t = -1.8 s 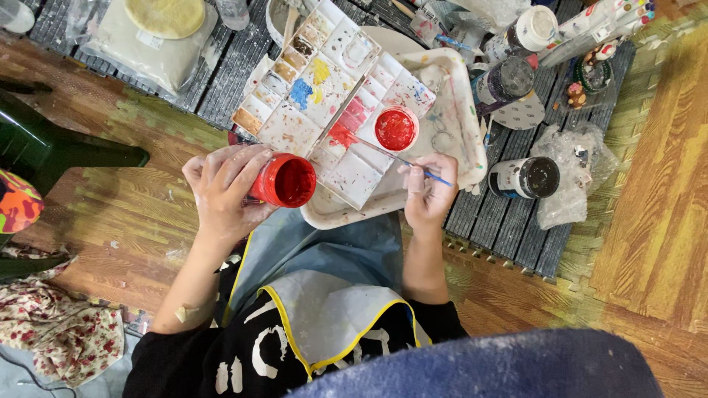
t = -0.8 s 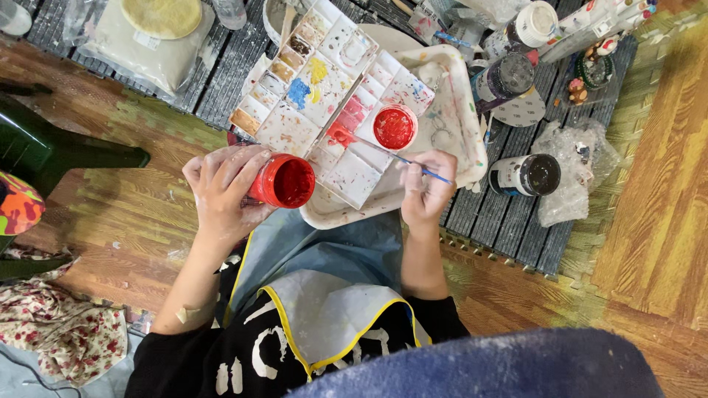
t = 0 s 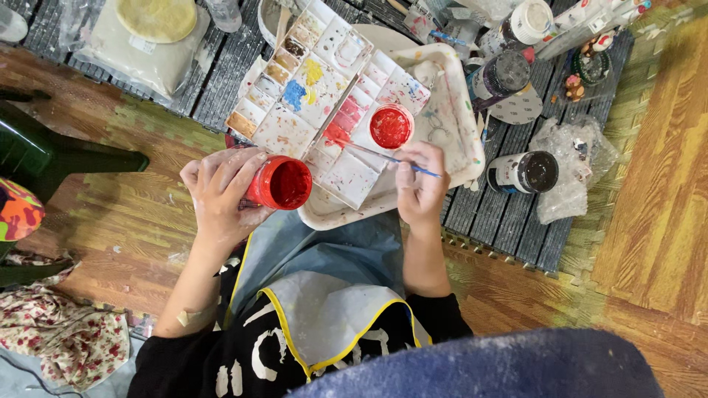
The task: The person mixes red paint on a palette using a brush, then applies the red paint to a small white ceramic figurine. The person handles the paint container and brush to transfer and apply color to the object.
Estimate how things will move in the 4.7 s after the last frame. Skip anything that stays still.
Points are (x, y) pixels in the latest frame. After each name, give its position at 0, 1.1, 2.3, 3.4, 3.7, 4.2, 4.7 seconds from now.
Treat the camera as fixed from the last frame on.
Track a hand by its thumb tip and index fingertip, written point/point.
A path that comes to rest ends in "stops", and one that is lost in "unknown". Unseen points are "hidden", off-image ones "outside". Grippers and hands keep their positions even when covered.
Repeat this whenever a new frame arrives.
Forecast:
thin blue-handled paintbrush: (384, 157) (384, 154) (391, 161) (417, 173) (370, 201) (344, 201) (372, 182)
left hand: (280, 192)/(264, 154) (281, 192)/(263, 152) (280, 191)/(264, 152) (277, 189)/(262, 152) (275, 186)/(269, 155) (273, 189)/(282, 158) (274, 188)/(282, 155)
right hand: (405, 160)/(410, 146) (404, 157)/(406, 143) (419, 172)/(410, 171) (445, 190)/(443, 184) (396, 212)/(401, 204) (360, 214)/(364, 204) (413, 180)/(405, 177)

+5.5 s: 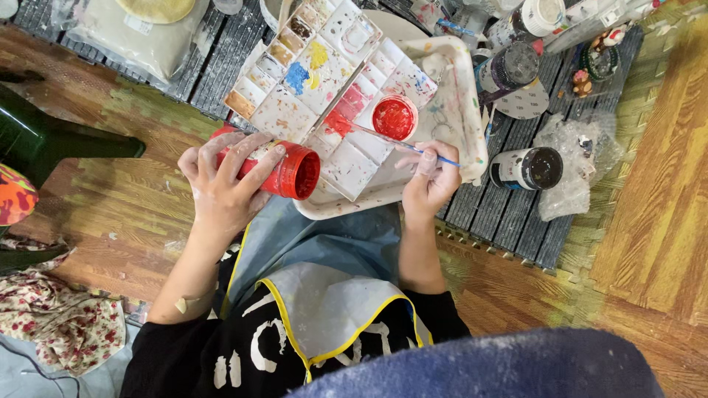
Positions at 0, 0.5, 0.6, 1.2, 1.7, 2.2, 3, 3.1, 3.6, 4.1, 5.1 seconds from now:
thin blue-handled paintbrush: (398, 143) (419, 168) (399, 185) (370, 185) (402, 172) (380, 176) (409, 151) (398, 150) (390, 149) (395, 148) (398, 145)
right hand: (430, 151)/(427, 147) (445, 172)/(437, 165) (440, 194)/(432, 182) (403, 195)/(399, 181) (450, 173)/(435, 169) (418, 176)/(410, 172) (442, 156)/(435, 153) (423, 155)/(420, 152) (418, 154)/(415, 151) (422, 150)/(416, 148) (421, 143)/(409, 142)

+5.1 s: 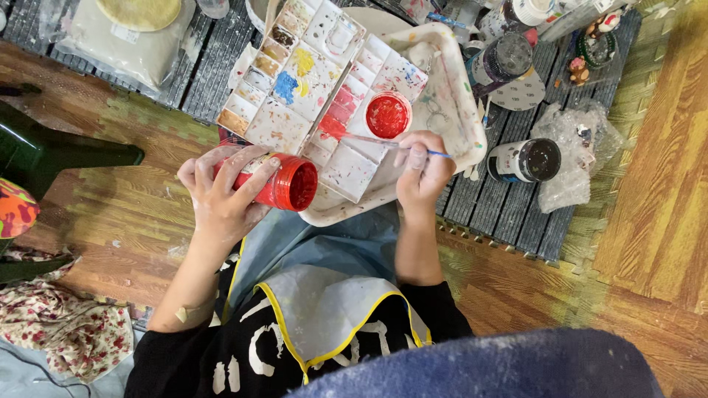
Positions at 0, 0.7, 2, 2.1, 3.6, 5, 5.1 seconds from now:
thin blue-handled paintbrush: (389, 144) (379, 145) (382, 140) (385, 141) (379, 137) (380, 143) (374, 143)
right hand: (412, 140)/(401, 140) (403, 146)/(392, 145) (404, 141)/(393, 139) (402, 141)/(393, 138) (407, 133)/(395, 133) (397, 140)/(386, 140) (394, 141)/(384, 140)

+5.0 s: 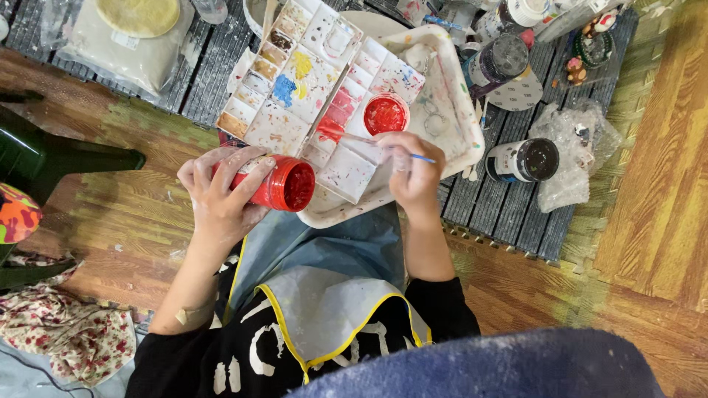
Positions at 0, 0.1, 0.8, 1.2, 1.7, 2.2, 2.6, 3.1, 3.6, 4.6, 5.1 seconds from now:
thin blue-handled paintbrush: (377, 144) (371, 144) (378, 138) (377, 132) (391, 140) (386, 137) (390, 142) (386, 142) (384, 144) (379, 141) (386, 137)
right hand: (394, 141)/(383, 140) (391, 141)/(381, 141) (394, 133)/(385, 135) (391, 124)/(385, 124) (418, 133)/(403, 137) (410, 135)/(398, 134) (411, 138)/(395, 137) (406, 138)/(392, 137) (401, 143)/(388, 140) (394, 139)/(382, 138) (404, 132)/(391, 132)

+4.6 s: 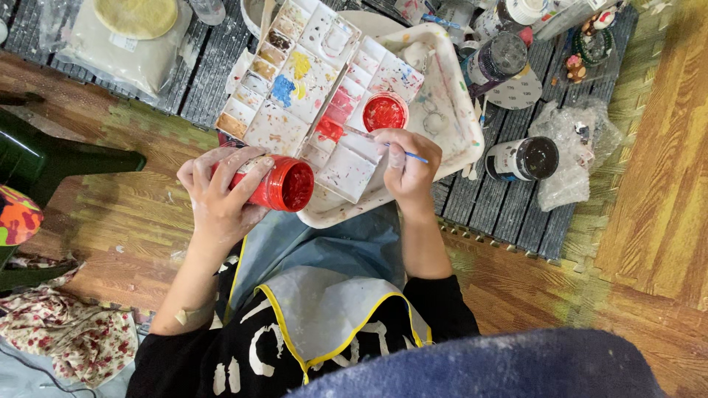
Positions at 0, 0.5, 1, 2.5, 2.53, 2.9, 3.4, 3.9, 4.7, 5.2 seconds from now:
thin blue-handled paintbrush: (377, 139) (384, 136) (376, 137) (388, 141) (390, 143) (384, 161) (392, 152) (388, 141) (386, 141) (394, 146)
right hand: (393, 138)/(381, 137) (402, 131)/(390, 130) (393, 128)/(382, 130) (415, 142)/(407, 139) (414, 145)/(407, 142) (401, 169)/(396, 168) (410, 163)/(405, 158) (407, 144)/(396, 141) (403, 143)/(392, 142) (408, 147)/(398, 145)

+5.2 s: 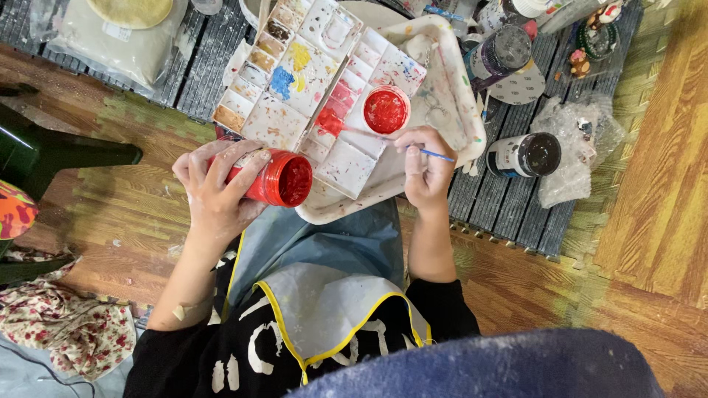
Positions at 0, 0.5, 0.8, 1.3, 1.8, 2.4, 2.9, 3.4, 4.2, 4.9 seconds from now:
red paint jar: (263, 174) (263, 173) (264, 173) (264, 173) (264, 172) (262, 173) (265, 171) (256, 167) (282, 197) (274, 185)
thin blue-handled paintbrush: (395, 140) (386, 135) (395, 137) (377, 142) (395, 146) (391, 143) (420, 98) (389, 126) (352, 156) (340, 97)
white jar lid with red paint inside: (386, 111) (386, 111) (386, 111) (386, 111) (386, 111) (386, 111) (385, 109) (360, 142) (320, 182) (304, 170)
left hand: (272, 188)/(267, 154) (272, 190)/(269, 153) (269, 188)/(269, 154) (271, 189)/(268, 153) (271, 188)/(268, 153) (269, 188)/(266, 153) (274, 185)/(267, 150) (273, 180)/(248, 141) (283, 233)/(293, 175) (293, 208)/(276, 140)
right hand: (410, 142)/(400, 139) (403, 139)/(394, 138) (412, 136)/(401, 135) (394, 144)/(386, 142) (410, 144)/(402, 144) (406, 146)/(397, 145) (411, 148)/(422, 140) (343, 166)/(376, 135) (330, 223)/(351, 176) (281, 194)/(317, 152)

